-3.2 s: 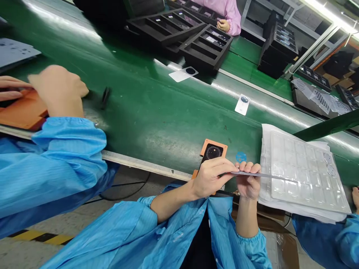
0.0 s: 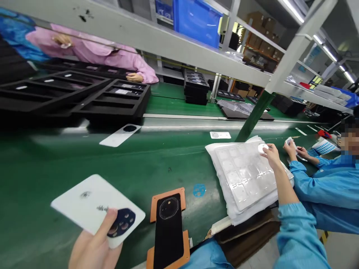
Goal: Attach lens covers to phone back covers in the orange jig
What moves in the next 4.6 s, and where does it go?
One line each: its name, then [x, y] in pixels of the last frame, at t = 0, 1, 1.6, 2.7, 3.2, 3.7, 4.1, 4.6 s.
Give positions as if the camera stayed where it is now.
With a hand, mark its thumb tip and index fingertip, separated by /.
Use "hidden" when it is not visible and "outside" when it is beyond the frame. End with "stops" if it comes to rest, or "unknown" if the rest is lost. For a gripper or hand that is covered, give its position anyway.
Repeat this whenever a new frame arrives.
white phone back cover: [96, 209] [79, 225] [139, 202] [170, 192] [119, 208] [168, 229] [166, 228] [167, 233]
round lens cover: [263, 149] [167, 209] [164, 212] [164, 212] [164, 212] hidden hidden hidden
left hand: [121, 203]/[118, 196] [114, 218]/[113, 218] [147, 201]/[158, 197] [167, 208]/[171, 193] [123, 208]/[127, 198] [161, 232]/[174, 214] [159, 233]/[173, 215] [162, 230]/[167, 218]
right hand: [259, 148]/[263, 146] [174, 218]/[160, 221] [167, 205]/[165, 204] [173, 195]/[169, 199] [208, 189]/[209, 193] [185, 219]/[171, 215] [184, 220]/[170, 217] [184, 217]/[172, 209]

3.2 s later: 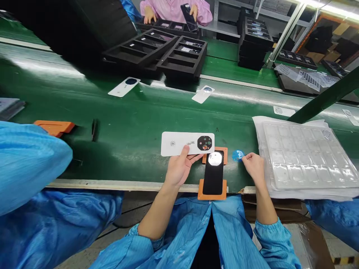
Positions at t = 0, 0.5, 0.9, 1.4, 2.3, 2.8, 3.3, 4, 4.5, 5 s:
white phone back cover: [187, 143] [217, 174] [217, 176] [216, 183] [215, 177] [201, 174] [200, 173] [241, 162] [247, 160] [229, 152]
left hand: [190, 145]/[191, 139] [209, 172]/[219, 164] [208, 172]/[218, 165] [208, 171]/[212, 164] [205, 176]/[212, 165] unknown
right hand: [246, 158]/[246, 162] [227, 171]/[218, 164] [226, 172]/[216, 165] [224, 170]/[217, 161] [224, 178]/[218, 162] [221, 177]/[218, 166] [253, 188]/[249, 175] [244, 162]/[234, 153] [244, 160]/[234, 152] [222, 158]/[225, 157]

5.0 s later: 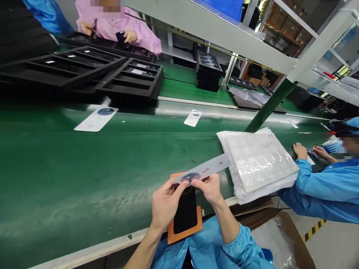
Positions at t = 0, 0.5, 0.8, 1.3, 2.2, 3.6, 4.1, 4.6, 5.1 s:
white phone back cover: [202, 170] [227, 175] [180, 181] [175, 181] [230, 122] stops
white phone back cover: [193, 117] [193, 117] [193, 117] [193, 117] [203, 117] hidden hidden hidden [110, 195]
round lens cover: [271, 137] [271, 137] [271, 137] [271, 137] hidden hidden hidden [252, 154] [185, 183]
left hand: [189, 181]/[188, 179] [199, 187]/[198, 183] [190, 185]/[189, 185] [187, 182]/[187, 178] [190, 216]/[198, 205] unknown
right hand: [192, 181]/[195, 178] [203, 184]/[205, 182] [196, 186]/[195, 181] [192, 181]/[191, 179] [196, 112]/[203, 111] unknown

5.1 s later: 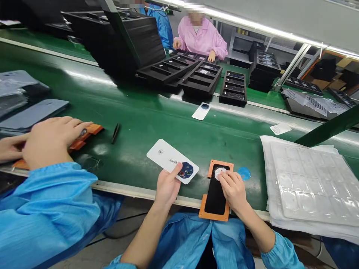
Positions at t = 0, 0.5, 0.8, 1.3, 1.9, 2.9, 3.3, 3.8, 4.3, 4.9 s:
white phone back cover: [173, 161] [187, 154] [213, 162] [221, 173] [220, 175] [194, 157] [221, 190] [219, 188] [217, 190] [217, 190]
left hand: [182, 162]/[180, 156] [199, 159]/[198, 157] [220, 165]/[221, 168] [222, 174]/[227, 166] [224, 175]/[229, 167] [198, 160]/[200, 154] [212, 187]/[224, 180] [210, 185]/[220, 180] [210, 192]/[218, 181] [208, 195]/[218, 180]
right hand: [223, 178]/[216, 175] [222, 182]/[216, 177] [229, 172]/[227, 169] [230, 170]/[227, 168] [231, 170]/[227, 168] [252, 176]/[252, 181] [232, 190]/[225, 180] [230, 189]/[224, 181] [228, 191]/[221, 176] [229, 200]/[221, 181]

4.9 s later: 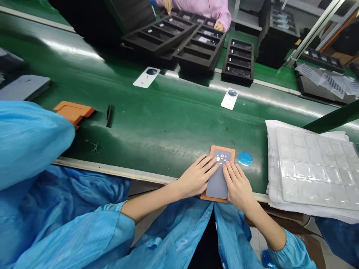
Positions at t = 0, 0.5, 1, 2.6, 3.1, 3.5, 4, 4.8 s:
white phone back cover: [219, 175] [261, 162] [259, 159] [280, 106] stops
white phone back cover: [229, 99] [229, 99] [229, 99] hidden [227, 153] stops
clear plastic tray: hidden hidden hidden [324, 174] [321, 173] [319, 169] [322, 167] [320, 172]
left hand: [210, 178]/[220, 165] [240, 175]/[240, 172] [236, 166]/[236, 170] unknown
right hand: [230, 183]/[222, 166] [260, 170]/[255, 158] [249, 169]/[248, 156] [280, 201]/[281, 201] [284, 199]/[287, 195] [283, 196]/[285, 191] [299, 196]/[300, 186] [305, 190]/[304, 184]

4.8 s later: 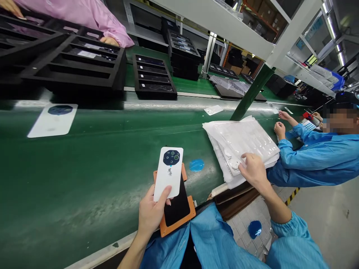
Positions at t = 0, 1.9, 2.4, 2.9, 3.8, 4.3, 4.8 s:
white phone back cover: [168, 173] hidden hidden hidden [84, 183] [112, 179] [88, 199]
round lens cover: hidden [228, 160] [228, 160] [228, 160] [234, 163] [188, 180] [173, 180]
clear plastic tray: [246, 146] [348, 230] [269, 230] [257, 227] [257, 227] hidden hidden
right hand: [243, 163]/[240, 159] outside outside/[266, 260] [252, 264]/[249, 258] [237, 165]/[238, 160] [189, 175]/[194, 177] [174, 176]/[177, 176]

